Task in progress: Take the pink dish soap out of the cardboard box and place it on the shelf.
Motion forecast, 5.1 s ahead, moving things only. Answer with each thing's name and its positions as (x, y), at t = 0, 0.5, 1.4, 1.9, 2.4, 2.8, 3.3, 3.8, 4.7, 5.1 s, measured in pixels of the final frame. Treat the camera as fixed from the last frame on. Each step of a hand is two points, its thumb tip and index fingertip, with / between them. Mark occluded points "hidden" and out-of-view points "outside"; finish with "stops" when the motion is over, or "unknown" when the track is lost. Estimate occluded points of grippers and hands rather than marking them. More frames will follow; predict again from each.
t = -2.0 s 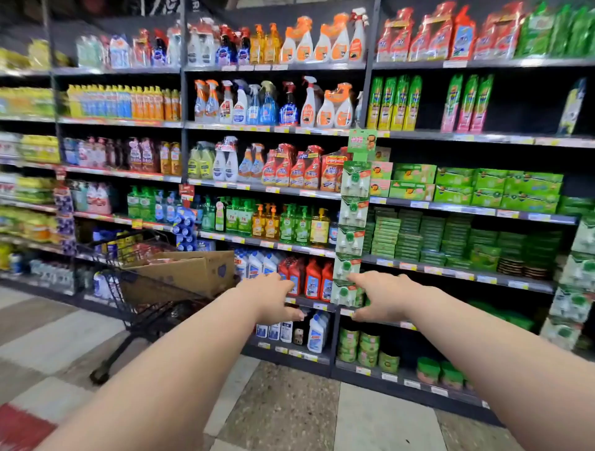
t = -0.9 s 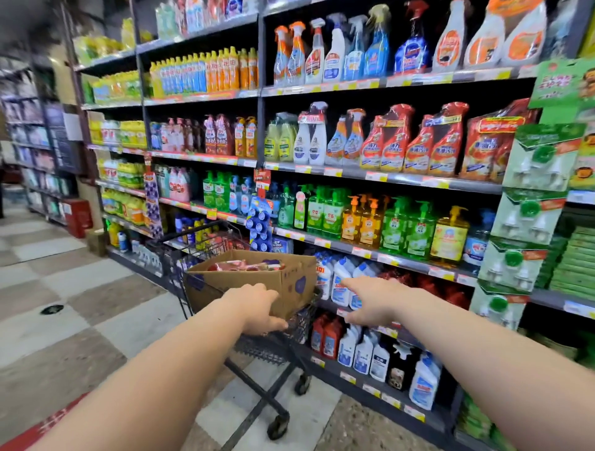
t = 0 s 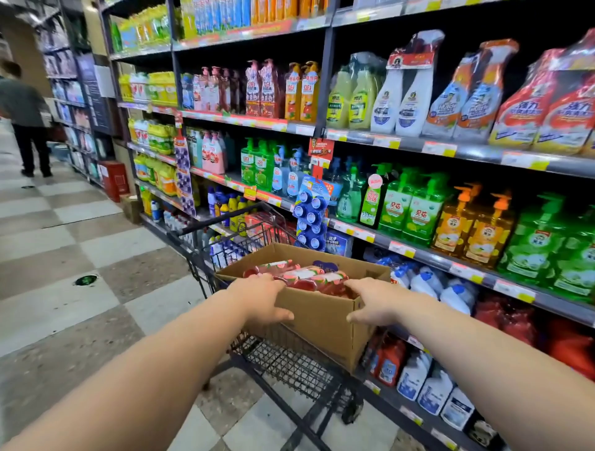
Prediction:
pink peach dish soap pump bottle: (271, 269) (271, 269) (271, 269) (271, 269) (269, 271) (268, 271) (263, 269) (269, 247) (234, 192) (172, 185)
left hand: (295, 312)/(285, 281) (279, 278)/(277, 259) (267, 257)/(262, 250) (272, 256)/(265, 267) (273, 262)/(271, 275) (267, 269)/(268, 273) (264, 263)/(263, 275) (268, 241)/(270, 249) (235, 191)/(235, 188) (171, 182)/(172, 180)
right hand: (342, 315)/(341, 277) (314, 279)/(320, 258) (290, 263)/(297, 257) (275, 257)/(292, 258) (275, 261)/(294, 261) (270, 254)/(292, 265) (262, 256)/(287, 261) (271, 239)/(288, 237) (234, 183)/(252, 172) (171, 176)/(189, 167)

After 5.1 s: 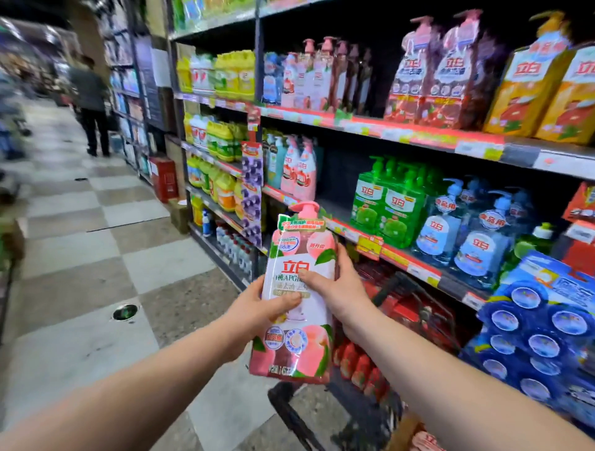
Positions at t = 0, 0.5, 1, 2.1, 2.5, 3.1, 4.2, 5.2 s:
pink peach dish soap pump bottle: (297, 299) (211, 237) (262, 198) (313, 177) (322, 175) (327, 176) (329, 173) hidden
left hand: (301, 297)/(297, 284) (213, 234)/(213, 228) (263, 195)/(263, 193) (310, 185)/(315, 173) (321, 178)/(328, 170) (312, 155)/(313, 142) (313, 162)/(314, 143) (306, 264)/(332, 258)
right hand: (294, 273)/(323, 241) (214, 222)/(237, 203) (264, 187)/(281, 176) (314, 175)/(333, 172) (323, 175)/(339, 170) (324, 179)/(347, 170) (325, 183)/(342, 177) (305, 280)/(340, 276)

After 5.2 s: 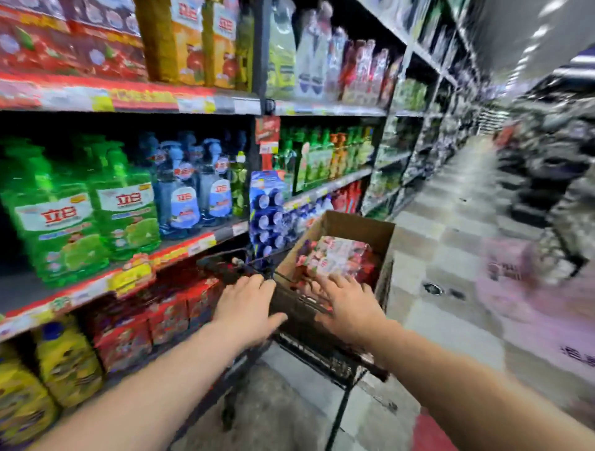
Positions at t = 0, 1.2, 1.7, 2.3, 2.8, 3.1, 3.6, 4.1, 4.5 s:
pink peach dish soap pump bottle: (346, 249) (346, 249) (346, 249) (346, 249) (348, 250) (347, 252) (349, 243) (347, 220) (357, 225)
left hand: (290, 311)/(276, 282) (399, 270)/(383, 257) (362, 257)/(342, 251) (363, 244)/(347, 245) (346, 245)/(331, 248) (345, 245)/(330, 251) (348, 237)/(331, 246) (349, 215)/(342, 215) (358, 218)/(345, 222)
right hand: (313, 315)/(316, 274) (421, 264)/(416, 246) (376, 243)/(365, 234) (366, 240)/(357, 233) (343, 245)/(342, 244) (337, 242)/(334, 245) (344, 232)/(335, 228) (342, 214)/(327, 208) (361, 215)/(330, 210)

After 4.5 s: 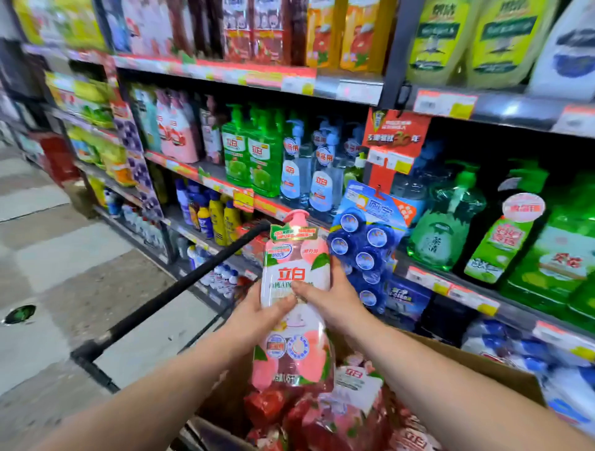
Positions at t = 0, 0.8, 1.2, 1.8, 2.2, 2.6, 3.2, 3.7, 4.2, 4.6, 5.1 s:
pink peach dish soap pump bottle: (294, 307) outside (0, 204) (114, 159) (167, 145) (193, 134) (208, 135) (199, 135) (189, 131) stops
left hand: (298, 299)/(290, 284) outside outside (114, 151)/(116, 144) (166, 143)/(172, 134) (191, 139)/(198, 128) (203, 141)/(210, 132) (182, 108)/(190, 100) (178, 107)/(190, 113) (180, 110)/(191, 111) (181, 116)/(190, 113)
right hand: (282, 286)/(310, 260) outside/(22, 193) (2, 186)/(39, 173) (114, 147)/(141, 141) (165, 136)/(188, 131) (189, 129)/(217, 121) (204, 141)/(220, 130) (195, 141)/(214, 126) (190, 133)/(200, 122) (192, 135)/(213, 122) (192, 134)/(213, 120)

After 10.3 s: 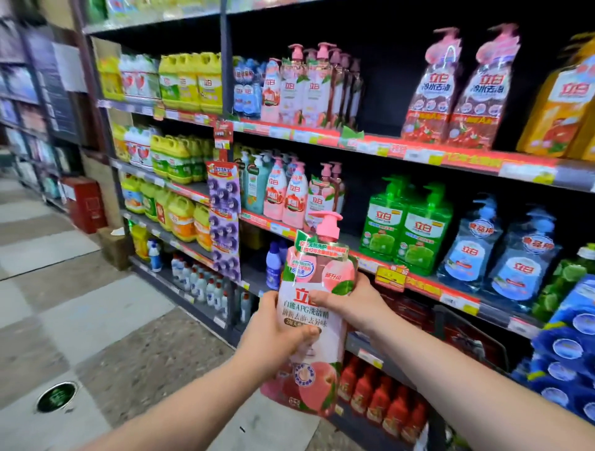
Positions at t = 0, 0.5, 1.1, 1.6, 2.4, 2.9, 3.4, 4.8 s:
pink peach dish soap pump bottle: (311, 321) (317, 239) (343, 200) (339, 195) (342, 203) (342, 203) (342, 196) (342, 196)
left hand: (316, 328)/(292, 302) (316, 248)/(305, 231) (339, 208)/(332, 198) (328, 174)/(335, 162) (339, 190)/(343, 163) (332, 191)/(336, 180) (345, 188)/(346, 161) (369, 212)/(370, 198)
right hand: (300, 297)/(327, 278) (313, 217)/(334, 214) (339, 193)/(358, 182) (335, 193)/(356, 181) (336, 198)/(360, 189) (347, 201)/(359, 191) (351, 193)/(362, 185) (401, 219)/(411, 207)

